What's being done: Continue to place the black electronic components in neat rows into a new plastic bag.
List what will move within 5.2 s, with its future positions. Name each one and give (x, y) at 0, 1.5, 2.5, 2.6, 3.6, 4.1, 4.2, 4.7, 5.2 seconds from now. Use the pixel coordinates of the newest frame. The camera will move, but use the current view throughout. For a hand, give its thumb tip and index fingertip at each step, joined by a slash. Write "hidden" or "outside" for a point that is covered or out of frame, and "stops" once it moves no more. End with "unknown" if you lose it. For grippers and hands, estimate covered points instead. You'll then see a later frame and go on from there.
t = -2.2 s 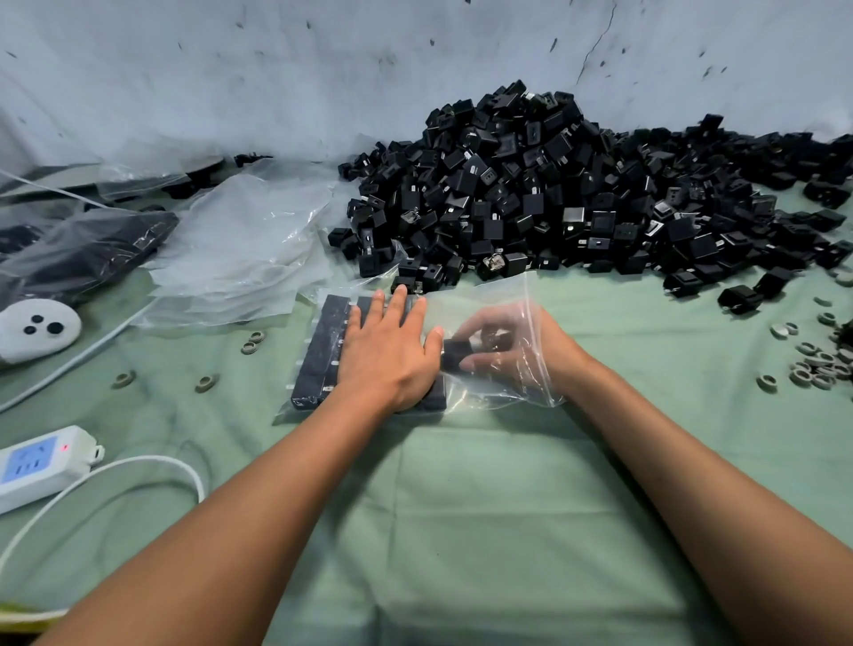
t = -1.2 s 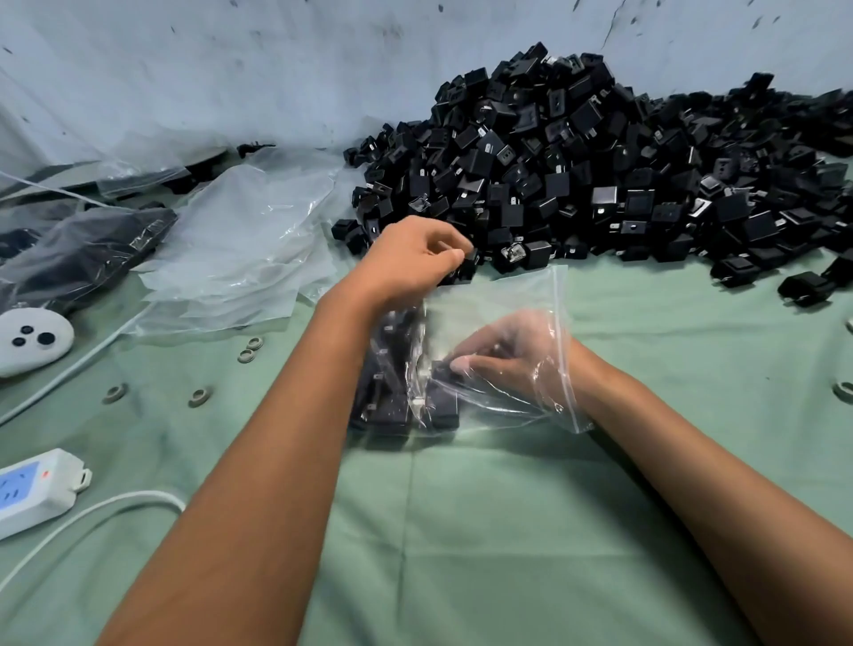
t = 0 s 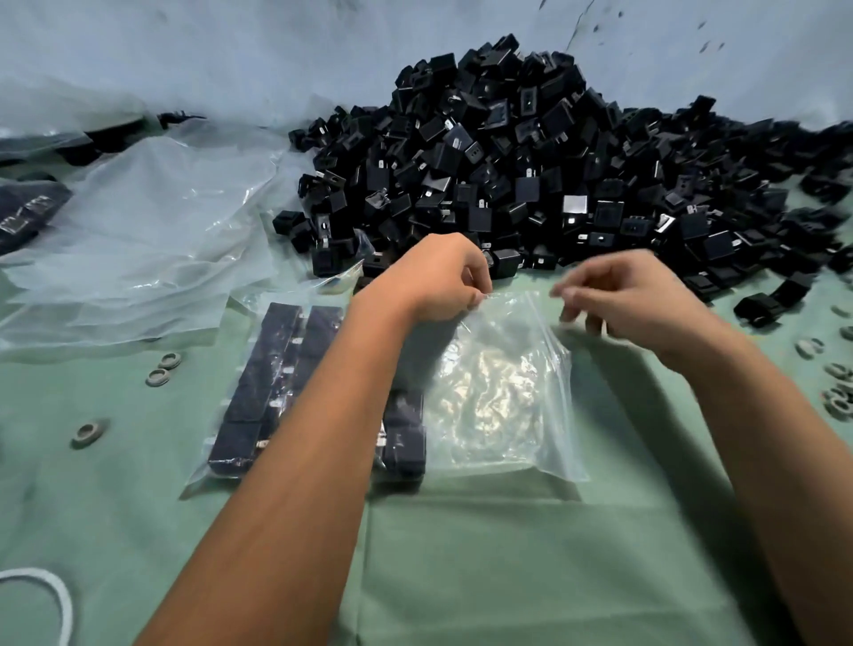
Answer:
black plug charger: hidden (563, 312) (448, 364) (443, 361) (415, 363) (402, 372) (406, 374) (412, 373) (412, 373)
black plug charger: hidden hidden hidden hidden hidden hidden hidden (375, 252) (423, 224)
left hand: (476, 296)/(487, 295) (520, 324)/(544, 320) (516, 305)/(534, 300) (519, 302)/(537, 297) (386, 288)/(376, 264) (395, 298)/(383, 260) (391, 297)/(378, 261) (402, 245)/(379, 249) (431, 179)/(423, 232)
right hand: (564, 294)/(557, 302) (544, 323)/(548, 304) (464, 363)/(452, 354) (458, 355)/(450, 349) (425, 408)/(421, 395) (419, 368)/(391, 351) (425, 362)/(396, 351) (443, 359)/(425, 344) (449, 368)/(424, 358)

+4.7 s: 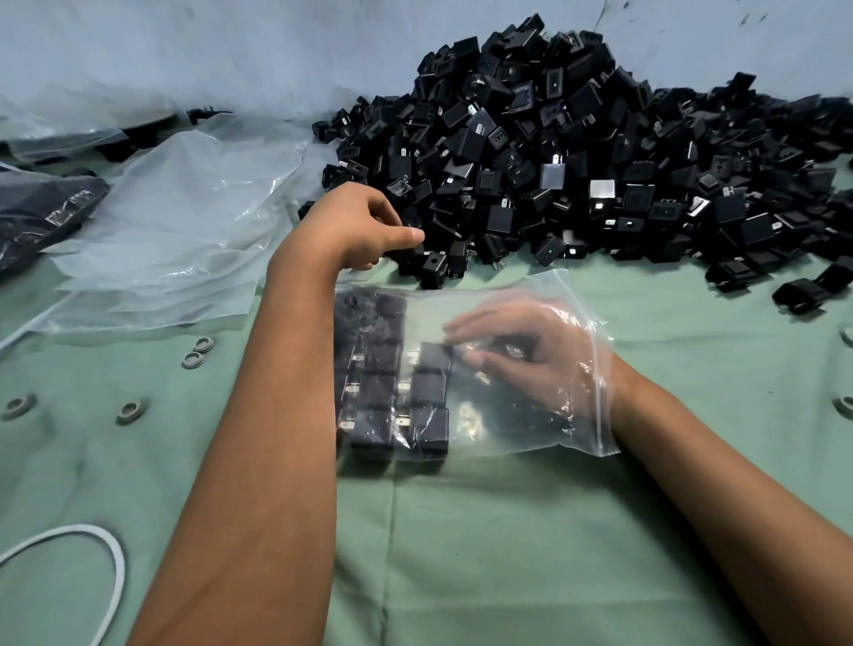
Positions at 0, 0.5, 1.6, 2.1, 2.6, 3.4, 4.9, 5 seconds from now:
clear zip bag with chargers: (424, 373) (424, 373) (439, 377) (440, 377) (442, 377) (438, 372) (427, 374) (427, 374)
black plug charger: (397, 240) (446, 210) (605, 278) (599, 325) (587, 324) (488, 336) (431, 326) (430, 326)
left hand: (424, 232)/(402, 236) (454, 165)/(445, 219) (518, 286)/(585, 293) (530, 305)/(579, 318) (524, 280)/(579, 296) (550, 273)/(574, 273) (362, 260)/(361, 232) (367, 251)/(356, 225)
right hand: (466, 344)/(448, 330) (472, 353)/(447, 343) (593, 303)/(601, 278) (607, 347)/(589, 310) (591, 351)/(577, 309) (501, 344)/(498, 340) (477, 353)/(434, 307) (477, 358)/(433, 306)

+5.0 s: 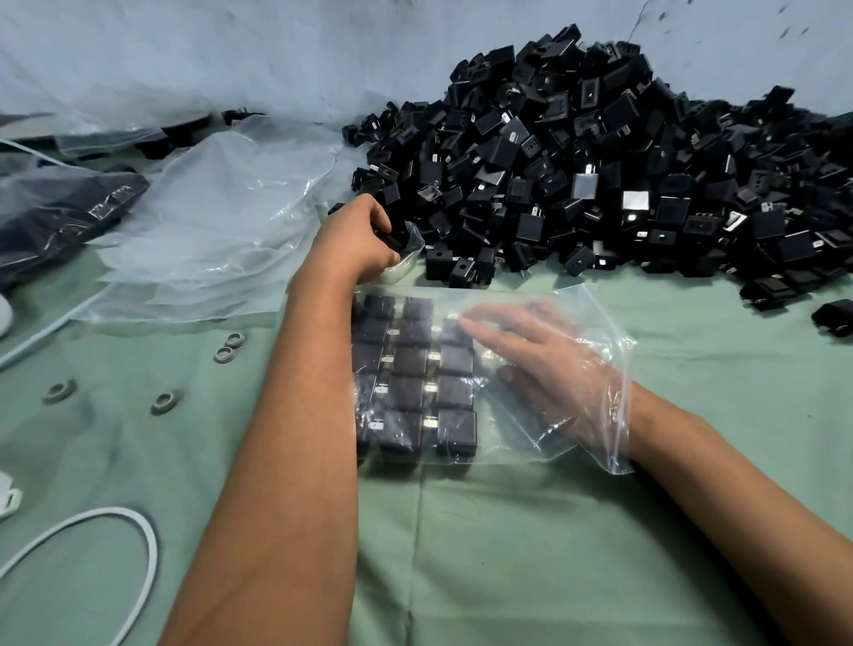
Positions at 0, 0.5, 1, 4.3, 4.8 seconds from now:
black plug charger: (392, 240) (508, 206) (632, 257) (474, 309) (464, 308)
left hand: (395, 254)/(386, 228) (523, 216)/(496, 187) (608, 280)/(610, 241) (445, 271)/(446, 261) (478, 280)/(484, 267)
right hand: (502, 366)/(462, 312) (609, 330)/(595, 344) (652, 260)/(632, 266) (507, 340)/(489, 292) (513, 337)/(472, 313)

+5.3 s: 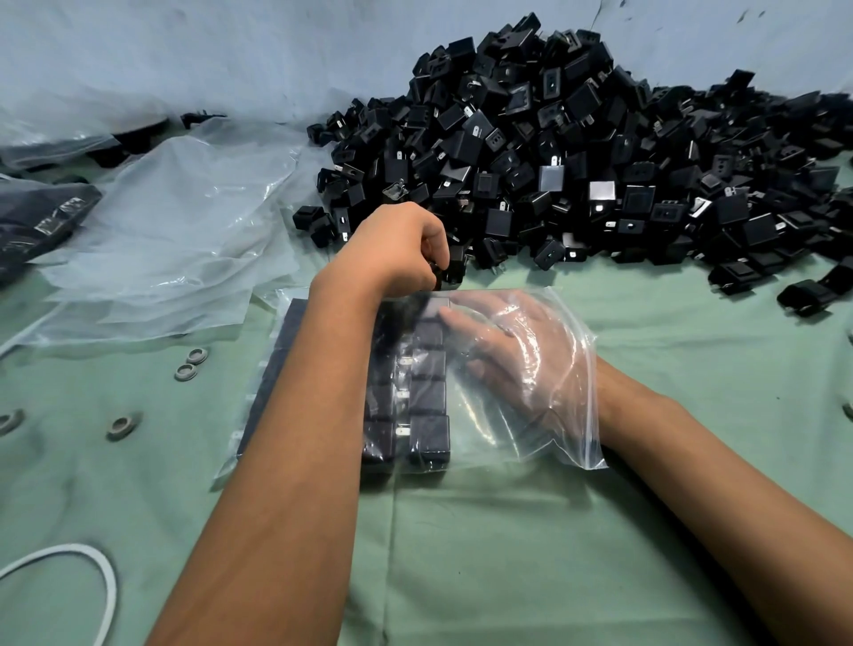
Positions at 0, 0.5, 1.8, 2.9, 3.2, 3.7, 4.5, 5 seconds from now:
black plug charger: (446, 274) (446, 274) (621, 270) (508, 389) (488, 421) (495, 431) (525, 431) (525, 431)
black plug charger: hidden hidden hidden hidden hidden hidden (423, 262) (488, 264)
left hand: (419, 280)/(445, 270) (420, 280)/(444, 269) (540, 298)/(571, 274) (553, 295)/(563, 286) (477, 253)/(490, 249) (375, 243)/(367, 218) (427, 277)/(425, 249) (493, 239)/(486, 248)
right hand: (469, 337)/(440, 306) (466, 345)/(451, 297) (622, 259)/(599, 257) (506, 417)/(501, 384) (495, 404)/(492, 391) (487, 427)/(472, 411) (583, 274)/(576, 288) (567, 271)/(571, 255)

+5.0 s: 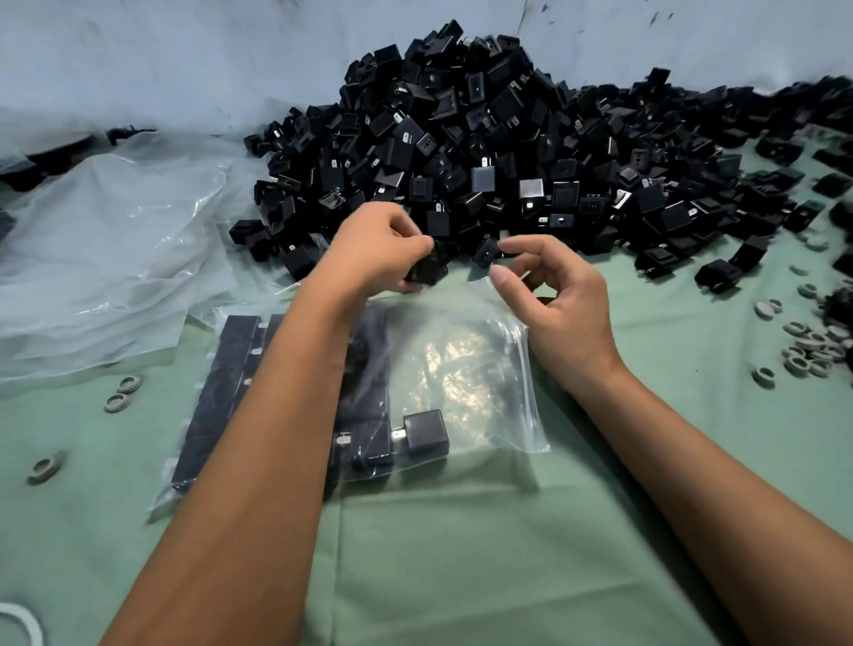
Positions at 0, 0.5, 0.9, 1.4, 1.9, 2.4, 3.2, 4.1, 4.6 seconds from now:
clear zip bag with chargers: (367, 393) (367, 393) (367, 393) (386, 381) stops
black plug charger: (426, 266) (516, 257) (562, 257) (530, 308) (456, 371) (437, 383) (453, 376) (437, 383) (433, 386)
black plug charger: hidden hidden hidden hidden hidden hidden (426, 235) (426, 234) (458, 222)
left hand: (428, 242)/(421, 251) (509, 233)/(495, 248) (477, 308)/(541, 331) (503, 283)/(525, 270) (452, 252)/(469, 242) (375, 264)/(386, 242) (431, 252)/(431, 231) (432, 252)/(432, 230) (468, 230)/(446, 211)
right hand: (497, 268)/(500, 253) (519, 260)/(519, 242) (546, 253)/(557, 243) (529, 313)/(511, 293) (473, 372)/(454, 347) (441, 379)/(435, 362) (484, 336)/(476, 337) (436, 373)/(427, 365) (471, 321)/(471, 328)

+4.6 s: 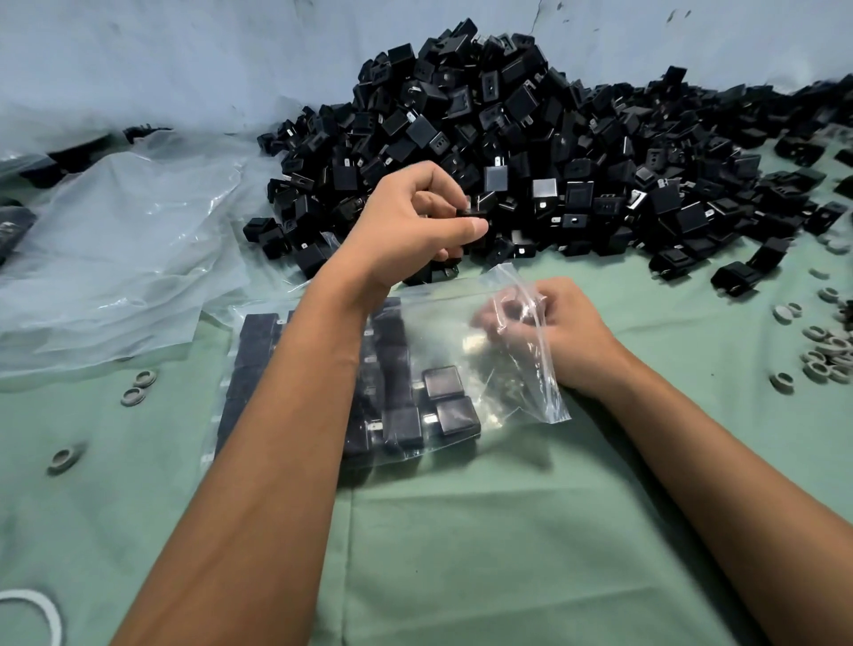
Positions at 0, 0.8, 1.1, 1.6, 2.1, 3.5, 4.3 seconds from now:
black plug charger: (471, 221) (570, 270) (528, 313) (449, 345) (439, 353) stops
black plug charger: hidden hidden hidden hidden hidden (527, 259) (547, 295)
left hand: (481, 230)/(459, 211) (466, 281)/(545, 284) (502, 289)/(517, 281) (498, 278)/(513, 270) (321, 252)/(335, 241) (539, 249)/(504, 255) (482, 275)/(498, 267)
right hand: (483, 321)/(482, 328) (568, 261)/(564, 264) (522, 313)/(518, 306) (458, 331)/(462, 327) (441, 333)/(440, 341) (515, 277)/(522, 238) (545, 297)/(536, 285)

